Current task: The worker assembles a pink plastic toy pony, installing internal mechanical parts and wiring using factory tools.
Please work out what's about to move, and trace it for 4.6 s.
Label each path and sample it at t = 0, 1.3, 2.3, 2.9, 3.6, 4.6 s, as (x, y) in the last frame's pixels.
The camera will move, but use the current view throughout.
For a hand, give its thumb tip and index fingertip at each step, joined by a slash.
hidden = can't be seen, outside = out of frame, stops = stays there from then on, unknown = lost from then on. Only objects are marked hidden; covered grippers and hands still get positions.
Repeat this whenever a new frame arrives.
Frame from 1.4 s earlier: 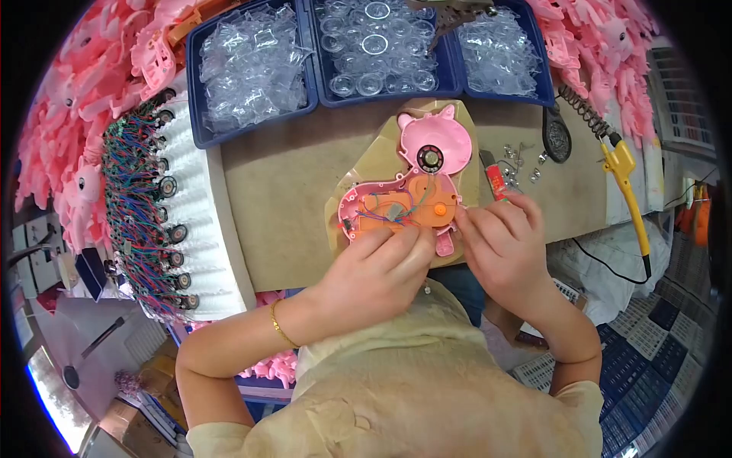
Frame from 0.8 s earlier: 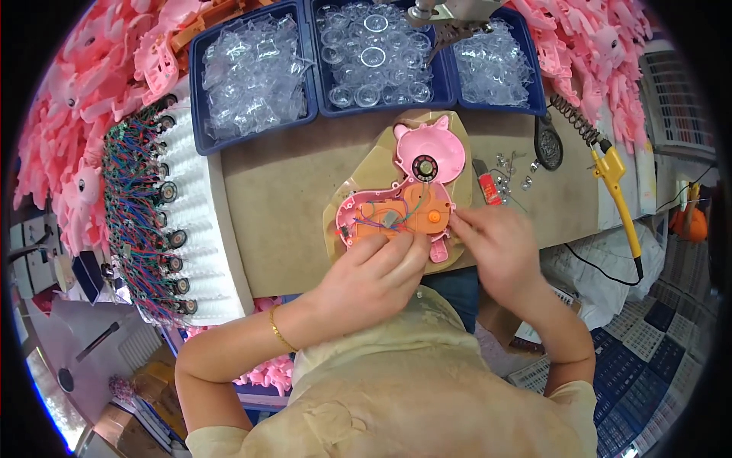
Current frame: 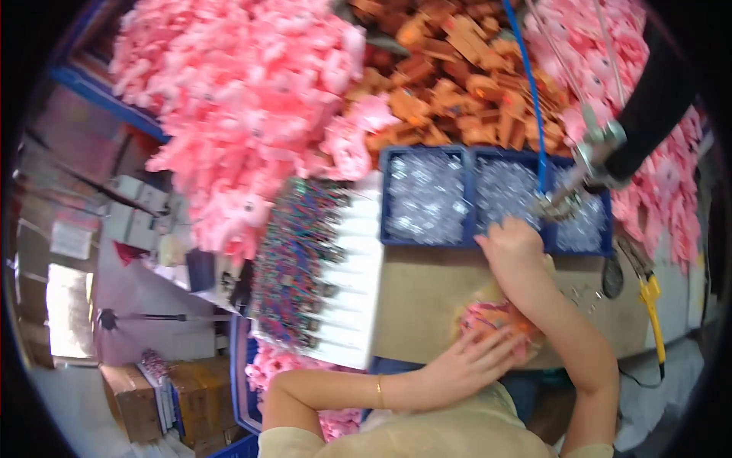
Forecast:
pink pony shell half with eye and legs: hidden (378, 268) (446, 287) (485, 310) stops
left hand: (484, 379)/(510, 356) (389, 290)/(394, 251) (430, 301)/(435, 284) (475, 341)/(474, 325) stops
right hand: (484, 245)/(494, 241) (534, 349)/(542, 330) (491, 373)/(495, 365) (495, 351)/(496, 333) (493, 345)/(500, 331) (493, 343)/(501, 334)

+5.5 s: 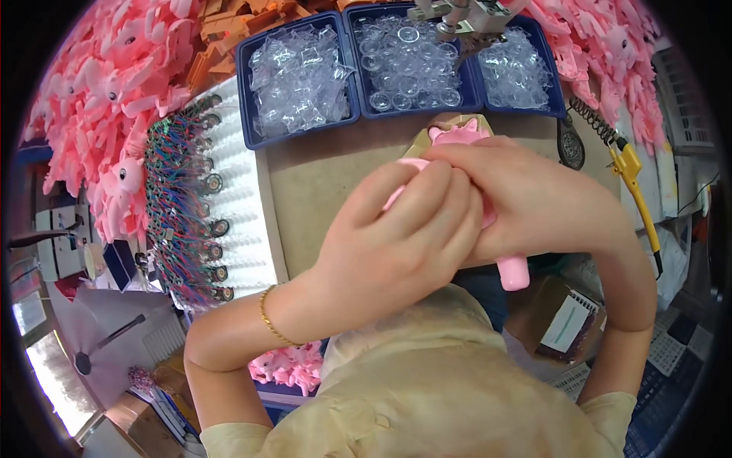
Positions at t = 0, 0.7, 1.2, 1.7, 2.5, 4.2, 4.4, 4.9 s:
pink pony shell half with eye and legs: (457, 200) (471, 188) (443, 198) (446, 198) (446, 198) (456, 190) stops
left hand: (436, 231)/(460, 196) (424, 266)/(449, 230) (418, 266)/(438, 236) (382, 252)/(386, 223) (386, 255)/(391, 222) (449, 234)/(460, 189) (441, 233)/(458, 191) (456, 237)/(463, 188)
right hand: (468, 252)/(434, 177) (471, 216)/(448, 185) (456, 233)/(429, 172) (473, 241)/(433, 184) (473, 243)/(434, 186) (450, 124)/(455, 123) (448, 127)/(454, 127) (504, 99)/(489, 110)

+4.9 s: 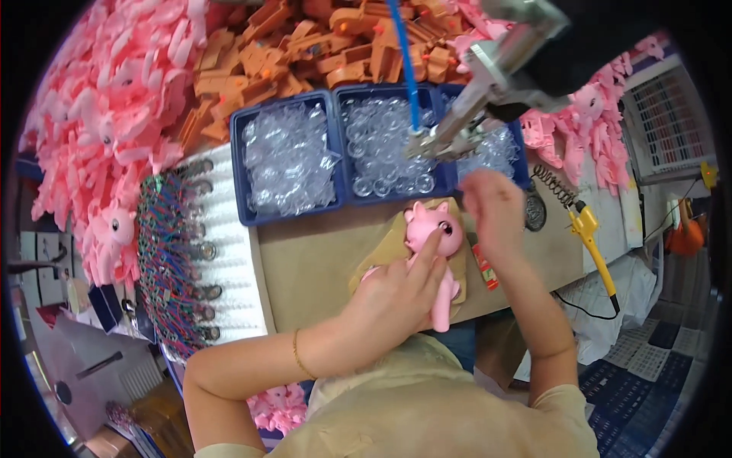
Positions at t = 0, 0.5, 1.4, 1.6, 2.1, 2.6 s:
black power screwdriver with metal feeder and blue hose: (549, 57) (549, 57) (604, 93) (576, 114) (551, 129) (647, 149)
left hand: (426, 302)/(432, 260) (431, 297)/(436, 254) (449, 289)/(439, 234) (438, 282)/(439, 238) (435, 277)/(437, 235) (430, 281)/(442, 235)
right hand: (472, 178)/(458, 189) (455, 183)/(453, 197) unknown

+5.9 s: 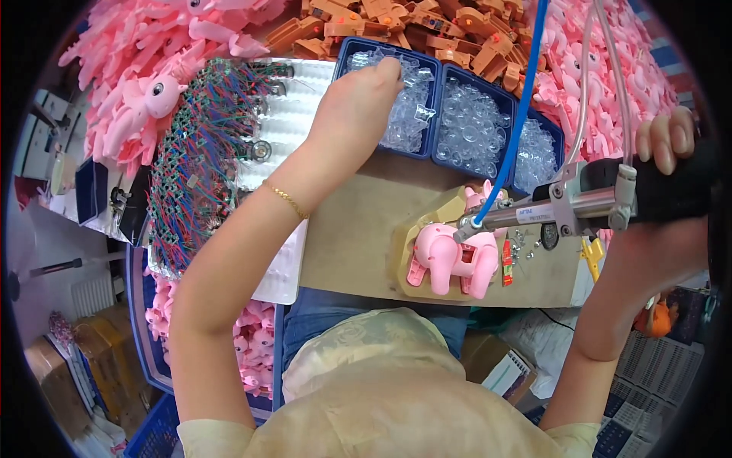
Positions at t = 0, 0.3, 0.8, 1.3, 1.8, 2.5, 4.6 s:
pink pony shell half with eye and legs: (462, 245) (462, 245) (462, 245) (462, 245) (462, 245) (463, 240) (378, 276)
black power screwdriver with metal feeder and blue hose: hidden (632, 194) (625, 231) (615, 268) (647, 136) (601, 104) (601, 104)
left hand: (399, 86)/(389, 82) (407, 75)/(397, 69) (405, 326)/(425, 305) (421, 327)/(431, 310) (419, 272)/(422, 255) (437, 278)/(451, 231) (402, 284)/(391, 251)

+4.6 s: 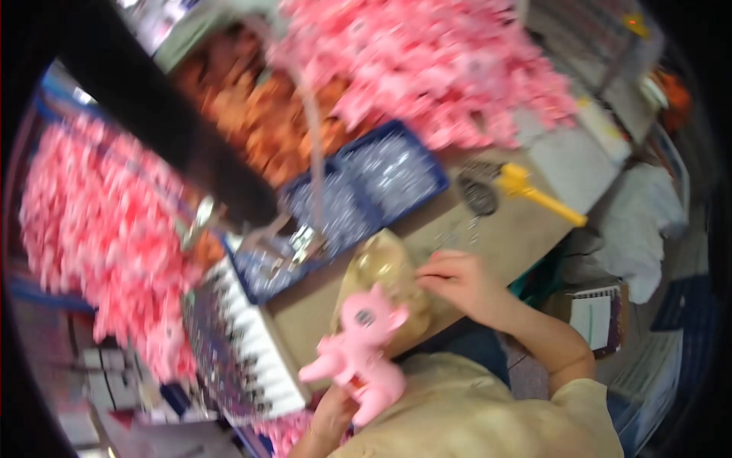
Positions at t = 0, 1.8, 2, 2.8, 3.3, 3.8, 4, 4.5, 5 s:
pink pony shell half with orange mechanism and wires: hidden (394, 348) (394, 350) (382, 350) (368, 348) (362, 316) (374, 315) (381, 315) (370, 314)
pink pony shell half with eye and legs: (360, 353) (378, 345) (376, 338) (363, 346) (353, 349) (348, 326) (362, 321) (363, 309) (368, 299)
left hand: (360, 355)/(370, 325) (401, 374)/(368, 333) (390, 370)/(358, 337) (393, 364)/(325, 290) (372, 352)/(332, 284) (391, 353)/(352, 291) (400, 344)/(349, 276) (375, 349)/(333, 290) (329, 250)/(323, 240)
right hand: (422, 280)/(421, 273) (388, 329)/(382, 252) (376, 366)/(373, 260) (401, 385)/(362, 280) (380, 357)/(363, 276) (390, 353)/(358, 285) (402, 327)/(373, 267) (404, 258)/(385, 245) (333, 136)/(334, 89)

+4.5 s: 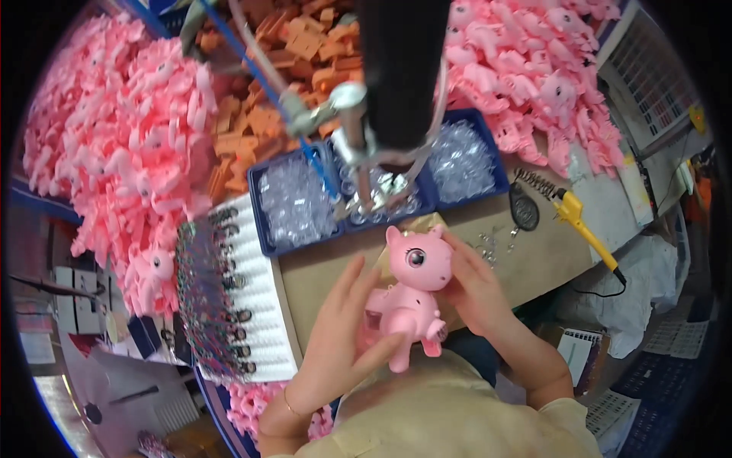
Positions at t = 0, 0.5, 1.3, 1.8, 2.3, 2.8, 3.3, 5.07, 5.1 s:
pink pony shell half with orange mechanism and wires: (432, 307) (421, 303) (421, 303) (421, 303) (427, 301) (433, 299) (439, 296) (429, 322) (428, 321)
pink pony shell half with eye and legs: (409, 295) (418, 285) (418, 285) (418, 285) (413, 276) (430, 277) (424, 285) (389, 310) (388, 310)
black power screwdriver with metal feeder and blue hose: (400, 86) (400, 86) (405, 5) (432, 61) (481, 84) (459, 86) (368, 61) stops
left hand: (405, 339)/(380, 266) (373, 218)/(367, 206) (389, 242)/(389, 235) (405, 253)/(406, 239) (444, 283)/(453, 268) (439, 256)/(423, 228) (432, 304)/(408, 245) (388, 324)/(395, 286) (388, 325)/(395, 284)
right hand: (457, 250)/(432, 229) (453, 102)/(461, 55) unknown

